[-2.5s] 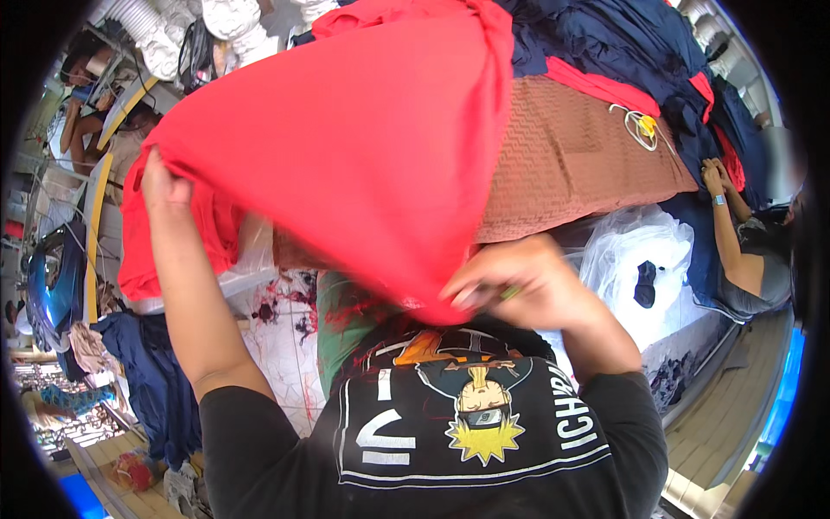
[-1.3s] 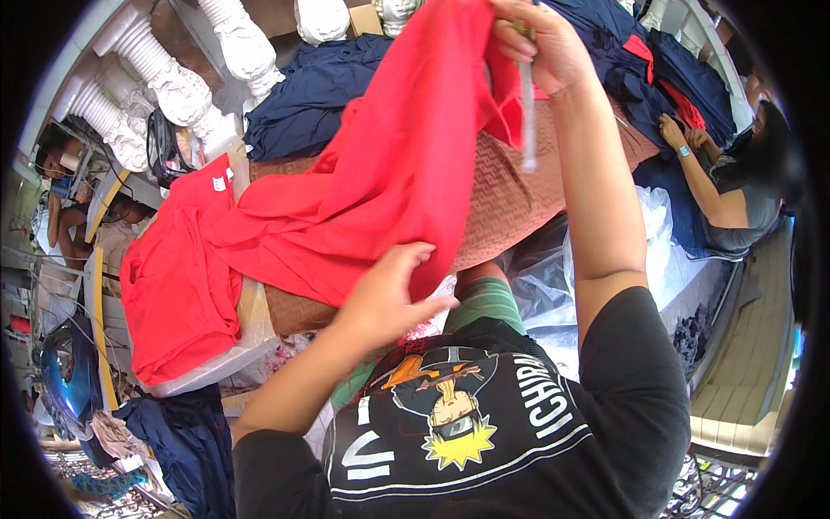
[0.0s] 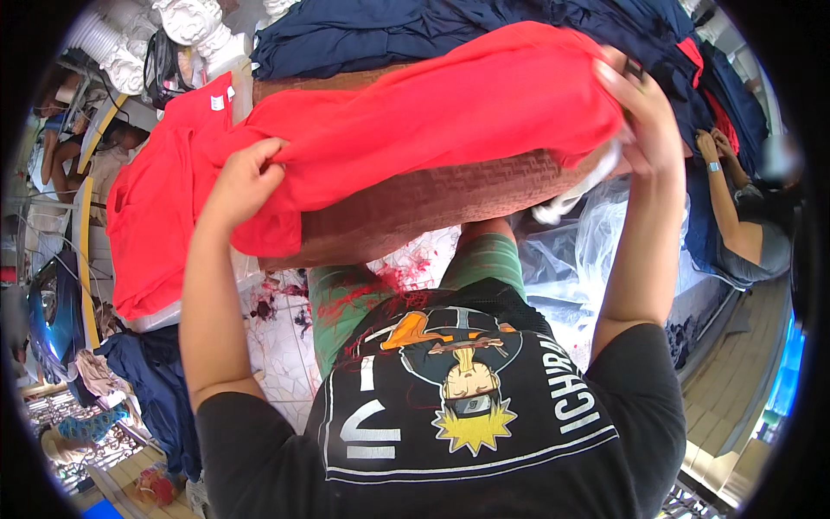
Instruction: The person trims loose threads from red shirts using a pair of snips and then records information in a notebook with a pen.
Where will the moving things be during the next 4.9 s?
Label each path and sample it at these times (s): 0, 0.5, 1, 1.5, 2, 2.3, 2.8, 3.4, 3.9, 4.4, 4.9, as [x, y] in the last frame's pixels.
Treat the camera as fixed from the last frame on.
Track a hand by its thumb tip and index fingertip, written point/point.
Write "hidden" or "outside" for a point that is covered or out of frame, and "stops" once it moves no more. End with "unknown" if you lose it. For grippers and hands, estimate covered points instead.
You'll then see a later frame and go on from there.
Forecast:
red sleeveless shirt with logo: [415, 123] [175, 10] [415, 122] [415, 122] [408, 120] [411, 127] [395, 117] stops
yellow-green thread snips: [633, 70] [608, 132] [588, 171] [545, 176] [502, 181] [535, 168] [529, 169] [551, 166] [543, 176] [528, 168] [539, 163]
left hand: [282, 165]/[293, 144] [110, 55]/[114, 30] [333, 161]/[336, 145] [471, 172]/[471, 162] [472, 180]/[474, 173] [488, 228]/[487, 234] [493, 166]/[502, 144] [514, 166]/[517, 153] [496, 153]/[490, 153] [509, 164]/[501, 152] [507, 158]/[500, 152]

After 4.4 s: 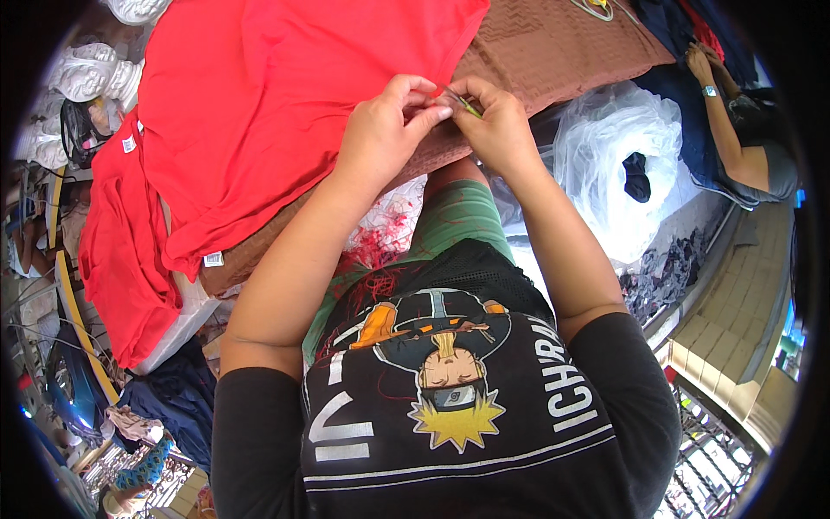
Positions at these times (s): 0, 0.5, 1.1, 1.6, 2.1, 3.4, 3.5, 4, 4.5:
red sleeveless shirt with logo: [285, 97] [291, 92] [292, 93] [292, 85] [290, 83] [289, 88] [290, 83] [289, 76] [277, 76]
yellow-green thread snips: [466, 104] [476, 95] [466, 100] [512, 79] [496, 86] [459, 112] [468, 105] [509, 89] [485, 90]
left hand: [438, 105]/[426, 93] [435, 98]/[426, 92] [429, 89]/[422, 89] [432, 120]/[440, 102] [428, 89]/[424, 84] [430, 96]/[424, 96] [430, 94]/[430, 102] [423, 88]/[436, 78] [394, 138]/[390, 124]
right hand: [442, 103]/[447, 98] [460, 95]/[466, 76] [460, 108]/[453, 91] [495, 84]/[496, 63] [479, 91]/[480, 70] [458, 116]/[455, 103] [465, 110]/[459, 94] [478, 88]/[483, 96] [448, 71]/[435, 83]

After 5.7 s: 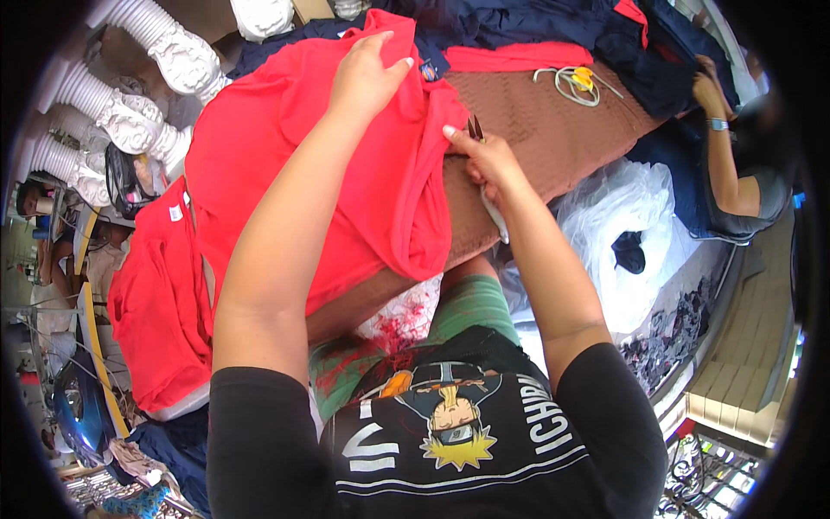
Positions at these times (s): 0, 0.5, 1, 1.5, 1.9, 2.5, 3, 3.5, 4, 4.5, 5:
red sleeveless shirt with logo: [344, 175] [357, 171] [337, 219] [348, 228] [330, 249] [331, 217] [340, 217] [342, 233] stops
yellow-green thread snips: [476, 134] [582, 126] [589, 176] [487, 210] [525, 172] [541, 126] [426, 244] [435, 247] [431, 238] [433, 243] [417, 259]
left hand: [406, 63]/[385, 33] [322, 32]/[315, 34] [247, 287]/[255, 277] [332, 243]/[328, 231] [314, 287]/[303, 278] [293, 259]/[299, 239] [356, 258]/[354, 234] [381, 257]/[386, 234] [400, 266]/[400, 256] [392, 252]/[389, 248] [392, 250]/[389, 245]
right hand: [447, 133]/[454, 146] [566, 120]/[553, 117] [571, 166]/[566, 181] [468, 214]/[472, 197] [495, 168]/[499, 155] [499, 124]/[501, 108] [403, 258]/[408, 248] [410, 260]/[410, 263] [407, 253]/[407, 257] [426, 254]/[425, 232] [419, 265]/[419, 252]

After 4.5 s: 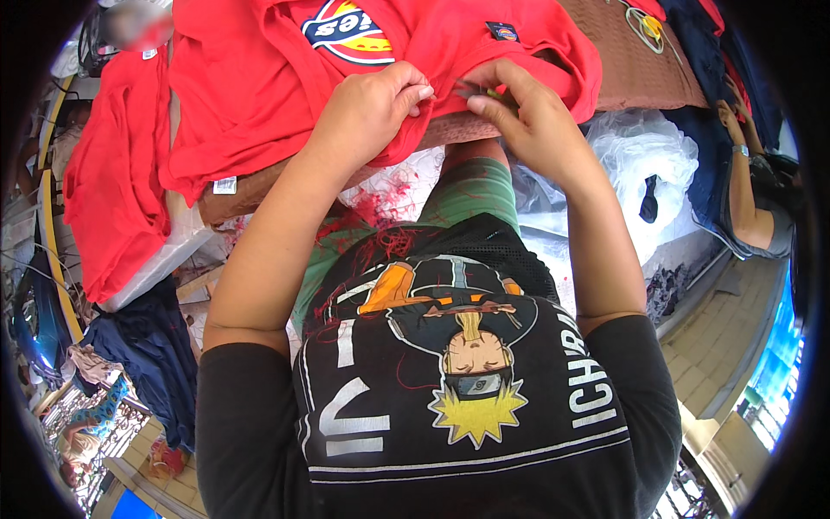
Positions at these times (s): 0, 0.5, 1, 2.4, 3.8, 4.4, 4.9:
yellow-green thread snips: [482, 92] [456, 105] [485, 96] [451, 114] [450, 123] [492, 90] [452, 118]
left hand: [425, 92]/[420, 88] [427, 88]/[421, 84] [359, 107]/[350, 118] [417, 97]/[413, 92] [417, 104]/[416, 104] [256, 87]/[289, 96] [368, 121]/[372, 119]
right hand: [473, 101]/[474, 78] [458, 114]/[461, 98] [481, 105]/[480, 86] [436, 121]/[428, 106] [446, 129]/[450, 116] [478, 104]/[481, 77] [446, 128]/[433, 112]

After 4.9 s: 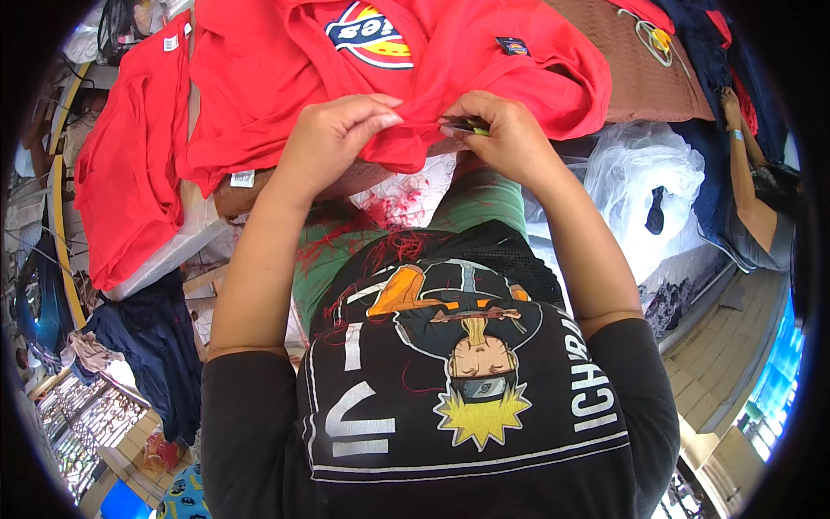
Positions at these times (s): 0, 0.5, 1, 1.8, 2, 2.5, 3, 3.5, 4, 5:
red sleeveless shirt with logo: [389, 67] [380, 71] [382, 70] [379, 76] [379, 76] [374, 67] [377, 65] [387, 65] [381, 65] [355, 88]
yellow-green thread snips: [467, 125] [476, 125] [462, 108] [472, 105] [465, 116] [466, 86] [468, 107] [467, 109] [458, 109] [415, 128]
left hand: [386, 123]/[390, 121] [350, 123]/[353, 105] [415, 123]/[418, 109] [309, 102]/[338, 143] [304, 71]/[341, 100] [393, 81]/[411, 72] [424, 111]/[430, 88] [424, 96]/[420, 97] [428, 94]/[424, 94] [369, 148]/[368, 133]
right hand: [461, 133]/[449, 118] [461, 132]/[456, 116] [449, 117]/[445, 103] [454, 123]/[457, 101] [435, 131]/[441, 103] [436, 94]/[434, 92] [447, 110]/[448, 95] [461, 118]/[456, 108] [448, 121]/[447, 106] [406, 137]/[406, 122]

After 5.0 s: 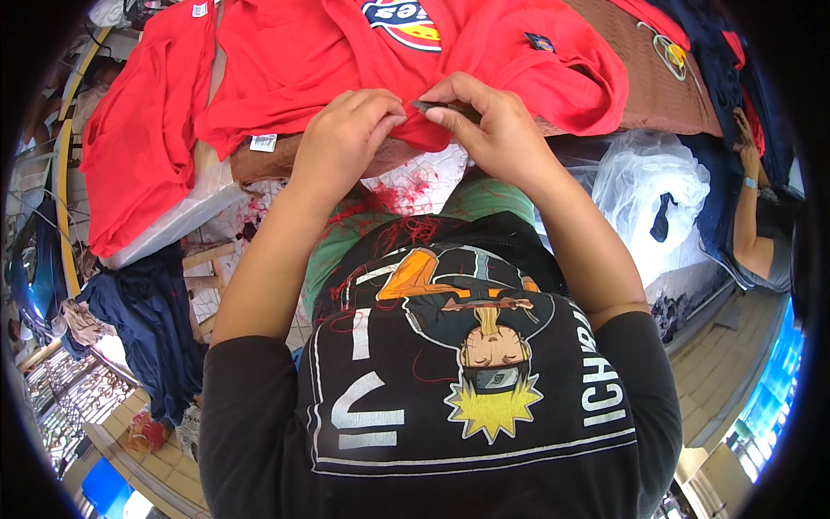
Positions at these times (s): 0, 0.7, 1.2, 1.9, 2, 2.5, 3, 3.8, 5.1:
red sleeveless shirt with logo: [402, 54] [400, 52] [401, 44] [401, 44] [401, 44] [401, 44] [401, 44] [401, 44] [421, 6]
yellow-green thread snips: [444, 108] [444, 103] [444, 102] [446, 100] [446, 101] [460, 87] [381, 66] [537, 38] [578, 34]
left hand: [394, 125]/[396, 110] [402, 99]/[396, 95] [388, 81]/[389, 78] [347, 46]/[354, 41] [317, 34]/[326, 29] [320, 30]/[333, 24] [329, 28]/[346, 23] [332, 169]/[320, 168] [413, 54]/[422, 55]
right hand: [434, 116]/[435, 102] [435, 109]/[436, 97] [433, 106]/[437, 95] [435, 105]/[438, 96] [434, 105]/[437, 95] [444, 100]/[443, 78] [386, 75]/[391, 58] [524, 42]/[526, 23] [543, 29]/[543, 40]

